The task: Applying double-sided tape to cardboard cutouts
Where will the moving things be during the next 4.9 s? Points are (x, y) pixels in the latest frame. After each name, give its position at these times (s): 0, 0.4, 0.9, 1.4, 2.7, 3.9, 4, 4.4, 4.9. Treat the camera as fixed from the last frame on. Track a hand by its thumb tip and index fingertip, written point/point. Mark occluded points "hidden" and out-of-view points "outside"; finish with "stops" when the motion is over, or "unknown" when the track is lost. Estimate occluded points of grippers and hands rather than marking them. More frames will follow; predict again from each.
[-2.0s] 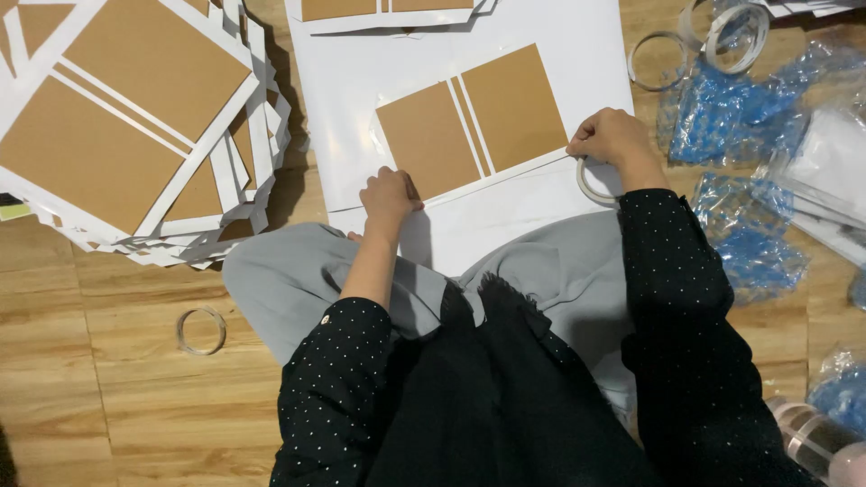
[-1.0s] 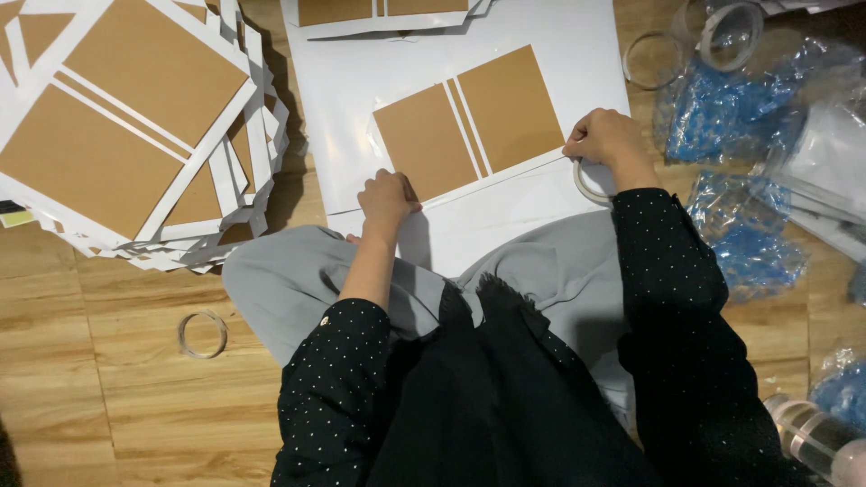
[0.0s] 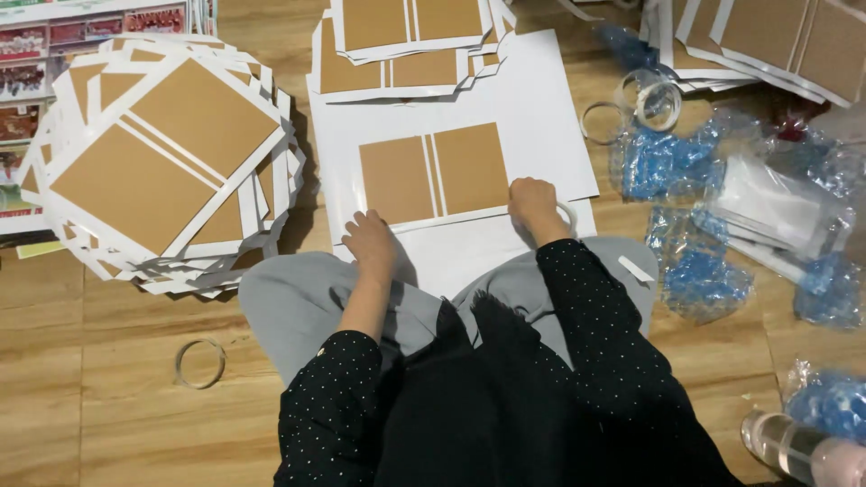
brown cardboard cover with white flaps: (433, 174) (404, 175) (406, 170) (410, 167) (410, 163) (436, 140) (438, 134) (425, 150) (431, 142)
white double-sided tape roll: (552, 223) (507, 242) (502, 243) (508, 237) (503, 235) (499, 251) (500, 252) (508, 246) (507, 231)
left hand: (381, 241)/(373, 226) (450, 251)/(461, 229) (402, 247)/(383, 217) (414, 225)/(410, 199) (448, 223)/(430, 192) (396, 144)/(390, 141) (400, 115)/(394, 114) (404, 171)/(390, 152) (406, 225)/(416, 192)
right hand: (516, 200)/(519, 201) (474, 219)/(477, 218) (481, 214)/(483, 218) (488, 209)/(490, 212) (464, 189)/(491, 171) (464, 228)/(473, 210) (467, 230)/(470, 217) (490, 212)/(494, 213) (489, 196)/(490, 191)

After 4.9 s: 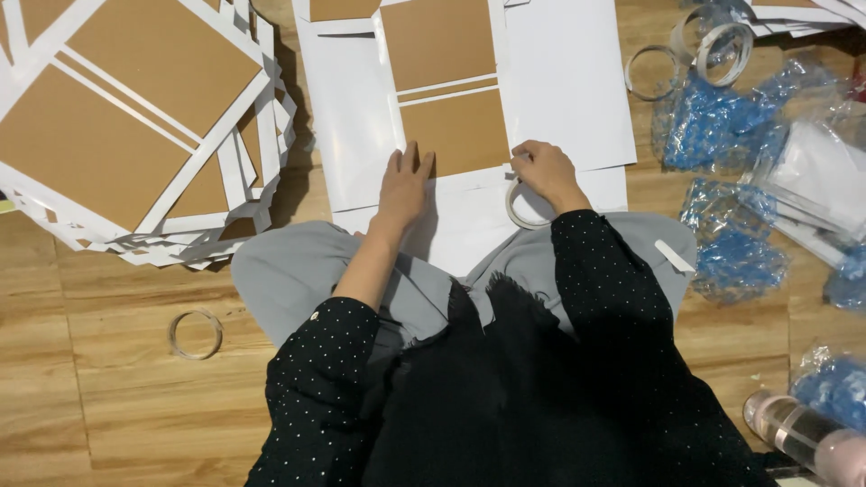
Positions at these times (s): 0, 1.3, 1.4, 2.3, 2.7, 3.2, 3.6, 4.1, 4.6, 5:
white double-sided tape roll: (530, 204) (459, 221) (459, 221) (490, 199) (538, 197) (536, 202) (535, 201) (532, 205) (568, 154) (526, 202)
left hand: (417, 194)/(429, 155) (416, 187)/(413, 182) (416, 187)/(413, 182) (412, 181)/(414, 166) (409, 182)/(412, 166) (413, 184)/(412, 164) (414, 186)/(411, 164) (485, 195)/(495, 171) (483, 201)/(498, 176) (485, 208)/(489, 181)
right hand: (513, 162)/(514, 155) (435, 185)/(441, 188) (435, 185)/(442, 188) (456, 179)/(470, 172) (511, 173)/(519, 167) (511, 172)/(516, 169) (513, 169)/(517, 169) (512, 170)/(518, 171) (514, 138)/(511, 141) (496, 125)/(528, 141)

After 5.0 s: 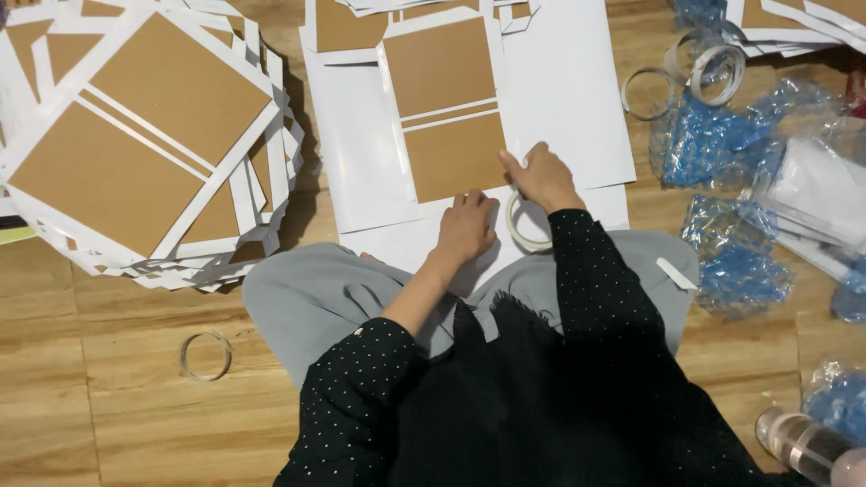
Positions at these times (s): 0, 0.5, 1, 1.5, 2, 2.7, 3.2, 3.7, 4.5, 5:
brown cardboard cover with white flaps: (449, 115) (448, 118) (450, 109) (235, 37) (149, 98) stops
brown cardboard cover with white flaps: (406, 3) (406, 3) (406, 3) (406, 3) (406, 3) (406, 3) outside (459, 14) (465, 146) (466, 143)
white double-sided tape roll: (530, 225) (526, 244) (532, 242) (528, 244) (528, 238) (534, 214) (539, 207) (534, 224) (511, 244) (454, 245)
left hand: (490, 230)/(494, 203) (406, 140)/(380, 118) (419, 116)/(409, 106) (117, 64)/(109, 52) (359, 111)/(355, 99) (363, 26)/(361, 24) (361, 5)/(364, 10) (431, 105)/(435, 115) (412, 219)/(407, 223) (408, 218)/(408, 211)
right hand: (500, 152)/(531, 165) (480, 205)/(510, 168) (491, 203)/(510, 165) (505, 197)/(515, 170) (504, 193)/(522, 166) (510, 163)/(517, 133) (517, 155)/(519, 131) (518, 170)/(521, 151) (495, 219)/(496, 217) (424, 217)/(428, 216)

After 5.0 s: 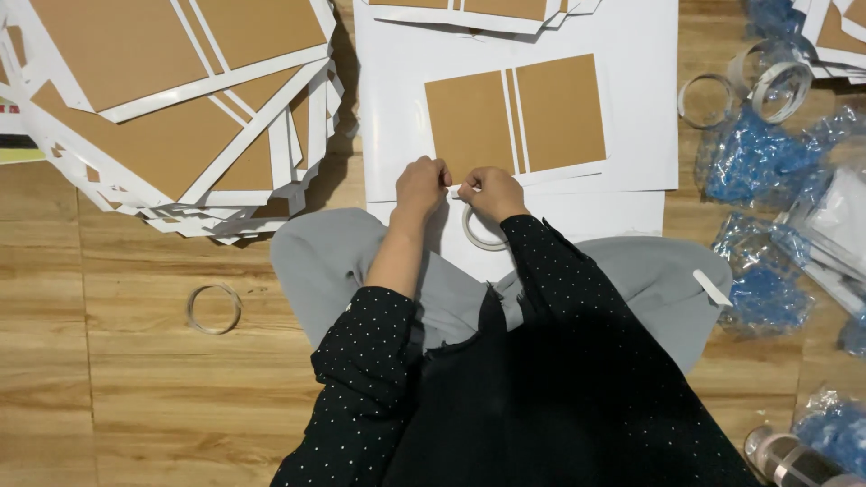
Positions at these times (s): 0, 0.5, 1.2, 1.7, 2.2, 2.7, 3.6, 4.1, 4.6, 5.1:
brown cardboard cover with white flaps: (514, 122) (514, 122) (514, 122) (514, 122) (514, 122) (517, 121) (516, 122) (516, 122) (501, 113) (500, 112)
white double-sided tape roll: (489, 225) (485, 224) (483, 224) (482, 224) (519, 214) (632, 187) (633, 198) (632, 198) (597, 210) (596, 211)
left hand: (443, 190)/(444, 183) (444, 192)/(446, 185) (444, 191)/(444, 181) (444, 184)/(444, 174) (440, 181)/(445, 165) (438, 183)/(444, 170) (439, 183)/(445, 172) (441, 184)/(446, 171) (567, 222)/(571, 181) (462, 220)/(431, 186)
right hand: (462, 191)/(465, 191) (463, 189)/(466, 190) (463, 192)/(465, 191) (464, 192)/(467, 190) (488, 186)/(503, 180) (605, 170)/(614, 164) (613, 167)/(615, 166) (614, 165)/(616, 166) (586, 171)/(587, 177) (587, 172)/(586, 180)

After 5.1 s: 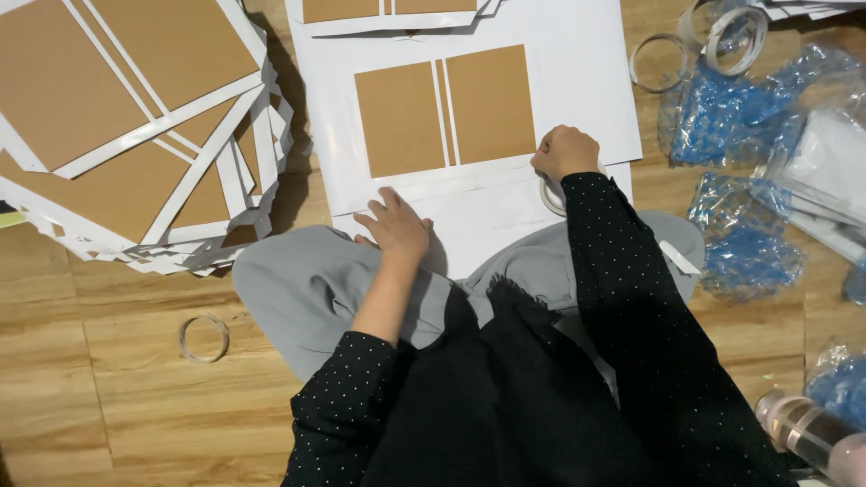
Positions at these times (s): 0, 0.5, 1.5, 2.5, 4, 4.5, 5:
brown cardboard cover with white flaps: (445, 112) (445, 112) (445, 112) (447, 46) (428, 90) stops
white double-sided tape roll: (559, 195) (557, 191) (550, 198) hidden (534, 235) (572, 211) (543, 220)
left hand: (424, 223)/(389, 194) (512, 194)/(526, 164) (451, 184)/(399, 175) (407, 94)/(395, 86) (444, 272)/(437, 265) (477, 292)/(441, 278) (459, 241)/(450, 234)
right hand: (543, 157)/(544, 165) (539, 160)/(544, 163) (506, 158)/(529, 121) (510, 208)/(515, 174) (515, 215)/(534, 182) (568, 173)/(581, 158) (524, 186)/(537, 150)

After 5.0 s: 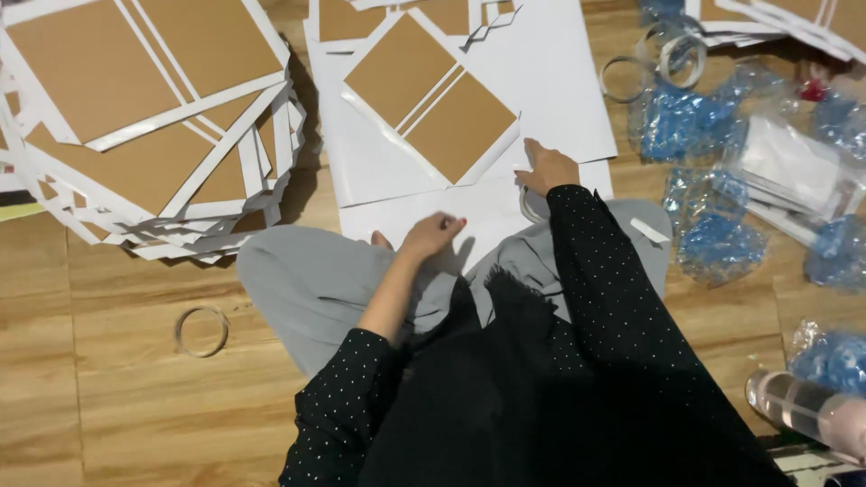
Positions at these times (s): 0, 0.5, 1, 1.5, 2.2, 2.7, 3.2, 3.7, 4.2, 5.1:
brown cardboard cover with white flaps: (430, 99) (430, 99) (419, 98) (446, 30) (417, 48) stops
white double-sided tape roll: (539, 204) (527, 184) (496, 195) (481, 162) (498, 189) (458, 201) (468, 222) (510, 206) (488, 186) (467, 203)
left hand: (463, 221)/(453, 222) (407, 163)/(399, 167) (402, 166)/(395, 165) (391, 82)/(384, 69) (398, 157)/(366, 129) (447, 181)/(447, 171) (435, 196)/(428, 201) (414, 176)/(402, 161) (419, 172)/(416, 159) (420, 182)/(424, 172)
right hand: (521, 172)/(530, 142) (514, 135)/(532, 108) (493, 147)/(494, 149) (487, 119)/(489, 122) (484, 142)/(510, 138) (458, 175)/(450, 175) (449, 194)/(452, 193) (479, 148)/(503, 139) (482, 145)/(485, 149) (445, 172)/(449, 175)

